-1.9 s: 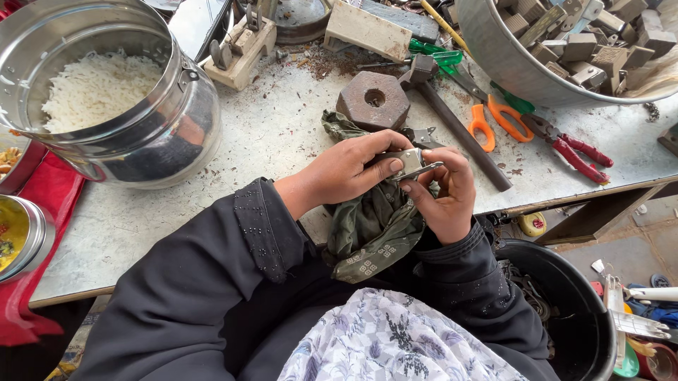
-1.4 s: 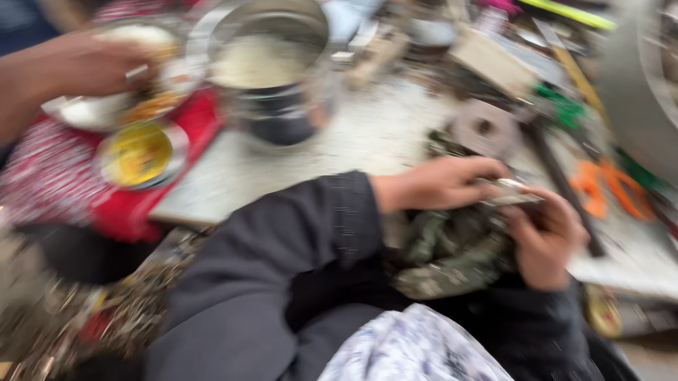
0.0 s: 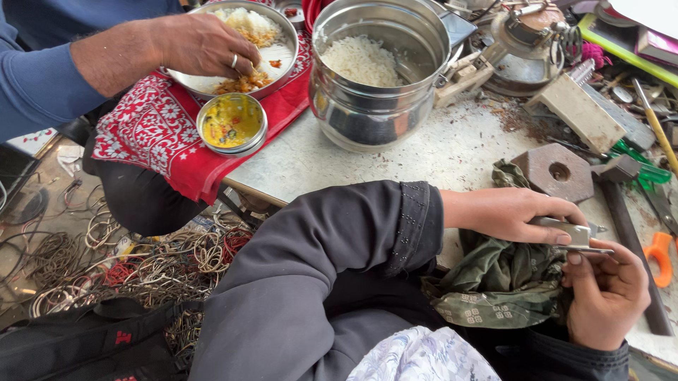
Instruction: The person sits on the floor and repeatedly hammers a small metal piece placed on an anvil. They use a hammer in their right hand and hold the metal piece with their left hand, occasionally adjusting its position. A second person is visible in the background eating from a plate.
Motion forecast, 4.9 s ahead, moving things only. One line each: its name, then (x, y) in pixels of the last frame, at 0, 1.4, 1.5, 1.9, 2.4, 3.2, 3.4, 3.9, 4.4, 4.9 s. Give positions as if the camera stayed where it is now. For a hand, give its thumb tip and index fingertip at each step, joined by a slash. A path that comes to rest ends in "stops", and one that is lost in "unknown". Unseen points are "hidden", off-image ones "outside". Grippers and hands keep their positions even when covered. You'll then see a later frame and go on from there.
small metal strip with block end: (570, 235) (566, 236) (564, 232) (574, 177) (542, 172) (595, 213) outside outside hidden hidden
left hand: (566, 244)/(586, 227) (557, 243)/(596, 225) (557, 242)/(594, 223) (568, 184)/(581, 156) (553, 177)/(560, 152) (577, 228)/(603, 186) (572, 255)/(582, 226) (540, 252)/(536, 230) (553, 251)/(554, 226) (569, 219)/(590, 160)
right hand: (573, 254)/(590, 252) (554, 262)/(654, 252) (565, 259)/(654, 251) (588, 256)/(608, 233) (600, 246)/(618, 224) (573, 249)/(617, 220) (672, 271)/outside outside outside outside

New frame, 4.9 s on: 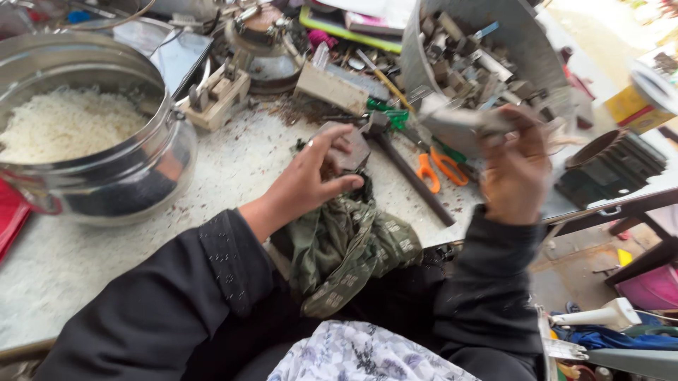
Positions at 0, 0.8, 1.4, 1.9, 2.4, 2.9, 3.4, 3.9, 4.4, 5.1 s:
claw hammer: (408, 171) (408, 171) (408, 171) (408, 171) (423, 165) (484, 179) (492, 173) (511, 155) (458, 202) (459, 210)
small metal strip with block end: (466, 119) (331, 147) (345, 146) (353, 153) (351, 147) (349, 151) (356, 155) (352, 152) (352, 147) (355, 158)
left hand: (360, 183)/(351, 129) (346, 161)/(337, 130) (343, 158)/(332, 136) (342, 167)/(338, 148) (349, 164)/(338, 140) (347, 162)/(334, 150) (348, 166)/(337, 149) (345, 164)/(343, 139) (344, 163)/(336, 141) (339, 163)/(344, 152)
right hand: (498, 135)/(510, 110) (407, 199)/(417, 180) (419, 194)/(430, 173) (418, 189)/(423, 166) (433, 207)/(439, 178) (447, 226)/(471, 194) (457, 222)/(478, 183) (462, 211)/(475, 169) (439, 238)/(447, 200) (430, 214)/(431, 190)

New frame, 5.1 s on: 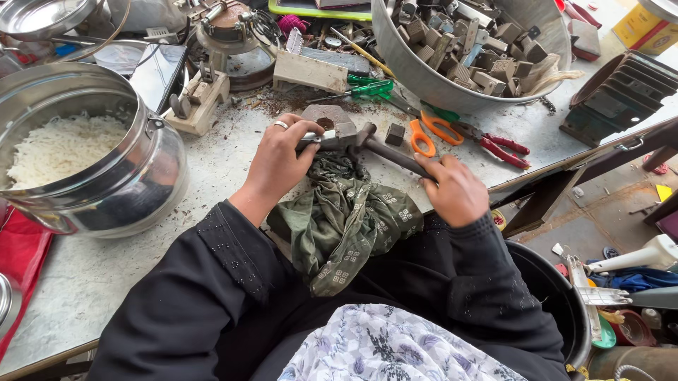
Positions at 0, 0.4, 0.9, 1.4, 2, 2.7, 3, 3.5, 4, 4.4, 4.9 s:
claw hammer: (403, 160) (398, 150) (398, 150) (403, 154) (382, 148) (367, 119) (275, 131) (338, 156) (338, 169) (358, 151) (405, 116)
small dark block: (395, 134) (397, 129) (499, 133) hidden hidden hidden hidden hidden hidden hidden hidden
left hand: (316, 144)/(318, 132) (316, 143)/(317, 128) (320, 145)/(310, 123) (318, 145)/(314, 128) (319, 144)/(314, 129) (317, 144)/(307, 105) (317, 144)/(306, 102) (320, 143)/(307, 121) (319, 147)/(308, 128) (315, 144)/(312, 124) (315, 145)/(311, 119)
right hand: (418, 180)/(417, 157) (382, 151)/(385, 140) (475, 135)/(486, 142) (403, 177)/(410, 160) (420, 179)/(429, 146) (429, 155)/(459, 115) (399, 170)/(401, 126) (386, 186)/(389, 146) (387, 181)/(397, 140) (439, 170)/(470, 124) (451, 153)/(481, 106)

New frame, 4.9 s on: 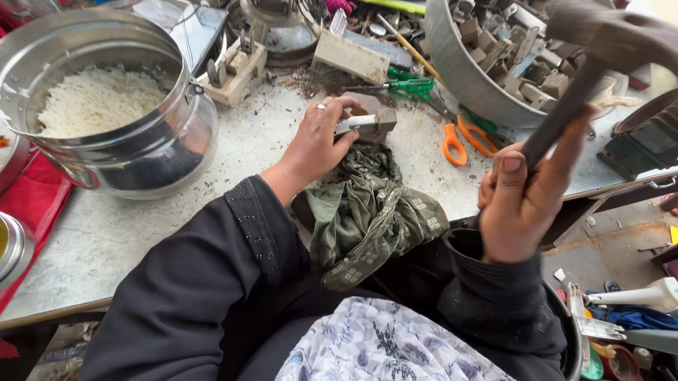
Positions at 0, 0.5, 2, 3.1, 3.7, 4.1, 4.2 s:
claw hammer: (557, 119) (506, 140) (407, 137) (415, 146) (412, 148) (502, 139) (442, 148)
small metal strip with block end: (366, 121) (366, 123) (355, 122) (356, 95) (358, 84) (350, 79) (352, 79)
left hand: (355, 135)/(356, 108) (355, 139)/(357, 107) (355, 135)/(348, 123) (366, 101)/(352, 71) (363, 67)/(364, 67) (364, 77)/(367, 79) (364, 78)/(365, 81)
right hand: (500, 166)/(541, 121) (463, 164)/(493, 132) (413, 175)/(418, 132) (414, 183)/(428, 143) (409, 189)/(422, 149) (468, 190)/(504, 149) (438, 192)/(462, 147)

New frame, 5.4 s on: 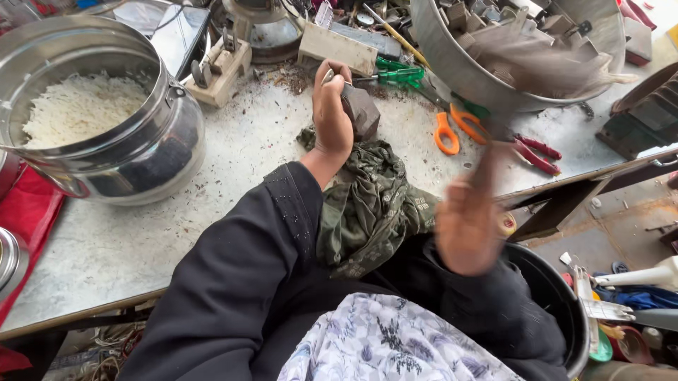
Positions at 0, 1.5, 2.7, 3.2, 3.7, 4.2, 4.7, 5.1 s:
claw hammer: (496, 132) (412, 149) (404, 138) (389, 138) (431, 119) (497, 124) (535, 110) (404, 140)
small metal strip with block end: (337, 85) (352, 80) (337, 78) (332, 73) (328, 77) (326, 78) (323, 80) (321, 75)
left hand: (335, 81)/(344, 85) (368, 74)/(362, 68) (355, 62)/(342, 71) (358, 62)/(341, 68) (343, 56)/(331, 71) (345, 61)/(333, 74) (341, 64)/(330, 75) (339, 55)/(332, 71)
right hand: (492, 189)/(483, 150) (410, 189)/(421, 151) (402, 204)/(406, 152) (405, 187)/(406, 138) (435, 183)/(445, 135) (472, 177)/(501, 127) (412, 182)/(418, 144) (406, 187)/(414, 144)

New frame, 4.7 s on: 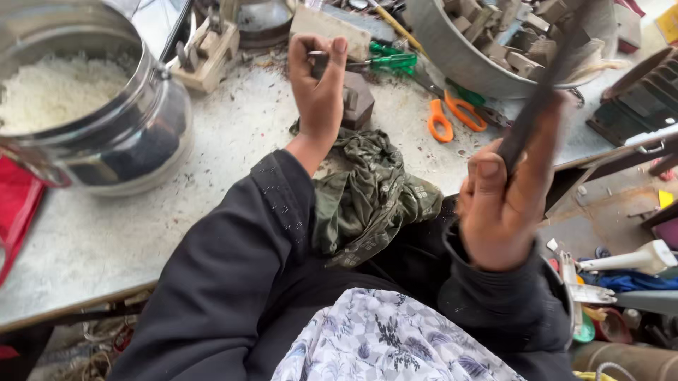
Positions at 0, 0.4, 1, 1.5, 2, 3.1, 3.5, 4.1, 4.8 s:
claw hammer: (540, 95) (404, 127) (408, 142) (420, 131) (386, 119) (400, 145) (518, 102) (561, 88) (400, 138)
small metal strip with block end: (320, 64) (317, 58) (332, 83) (334, 99) (318, 103) (333, 105) (327, 107) (321, 108) (323, 83)
left hand: (339, 47)/(327, 59) (336, 37)/(328, 54) (333, 79)/(324, 69) (329, 110)/(320, 92) (327, 111)/(315, 81) (335, 120)/(315, 102) (324, 125)/(315, 97) (327, 125)/(313, 101) (325, 85)/(311, 45)
right hand: (412, 171)/(419, 132) (406, 176)/(414, 131) (412, 181)/(421, 140) (425, 176)/(431, 131) (407, 165)/(409, 123) (406, 187)/(415, 147) (522, 165)/(535, 131) (475, 146)/(494, 102) (408, 181)/(415, 142)

